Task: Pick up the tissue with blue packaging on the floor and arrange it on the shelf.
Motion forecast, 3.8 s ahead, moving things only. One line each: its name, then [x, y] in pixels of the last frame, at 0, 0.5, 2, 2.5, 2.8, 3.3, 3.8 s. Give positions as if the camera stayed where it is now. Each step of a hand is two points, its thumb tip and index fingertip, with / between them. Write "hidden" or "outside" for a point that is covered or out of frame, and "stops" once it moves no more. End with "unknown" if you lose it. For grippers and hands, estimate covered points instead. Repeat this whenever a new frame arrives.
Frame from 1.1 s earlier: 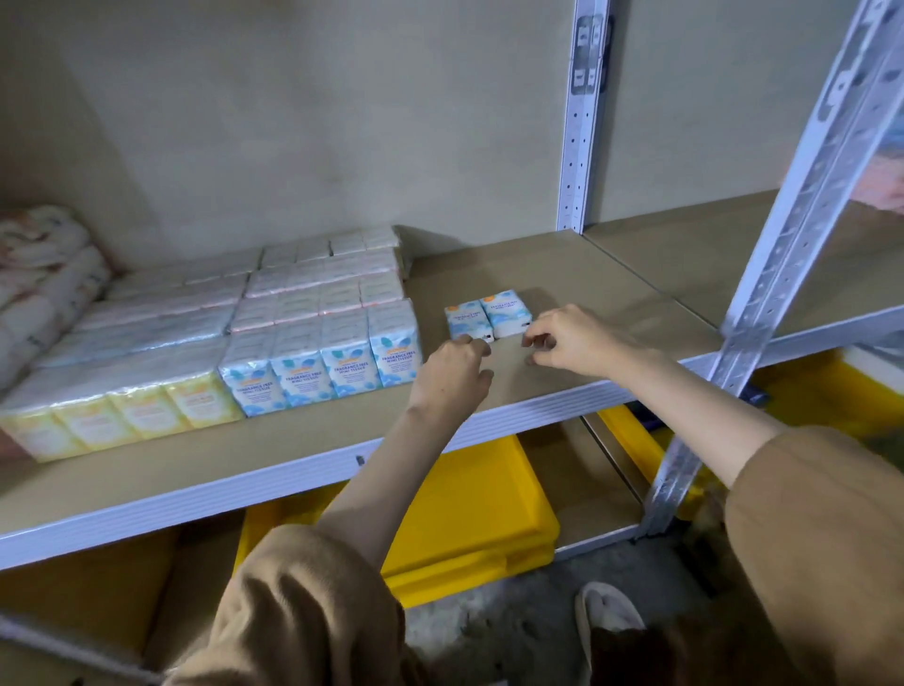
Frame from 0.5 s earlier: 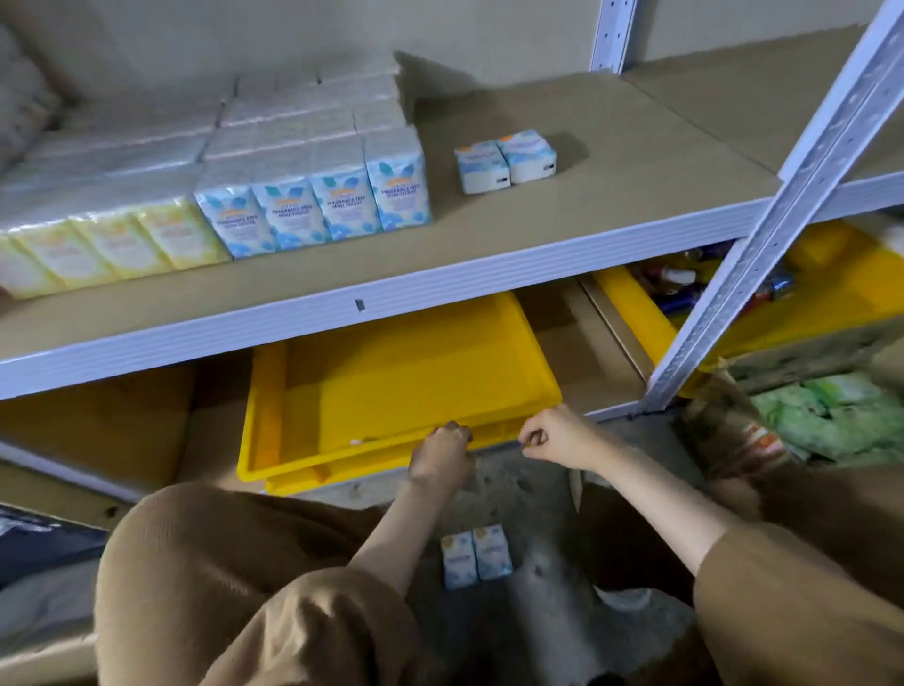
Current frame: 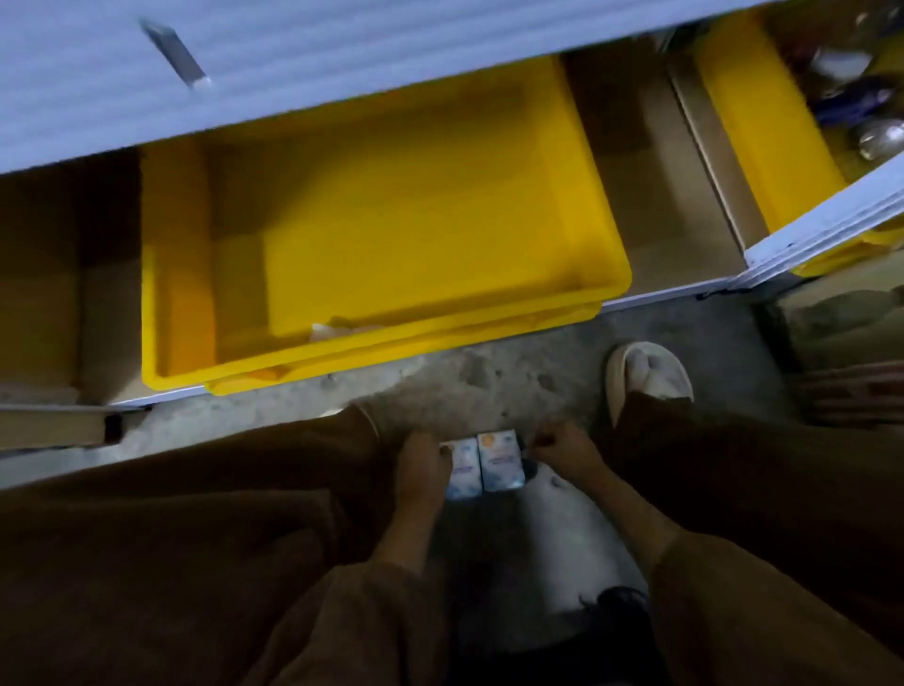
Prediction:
blue pocket tissue pack: [463, 468] [461, 466] outside hidden hidden outside outside
blue pocket tissue pack: [500, 461] [499, 460] hidden hidden outside outside outside
right hand: [536, 454]/[532, 452] [509, 462]/[514, 451] unknown

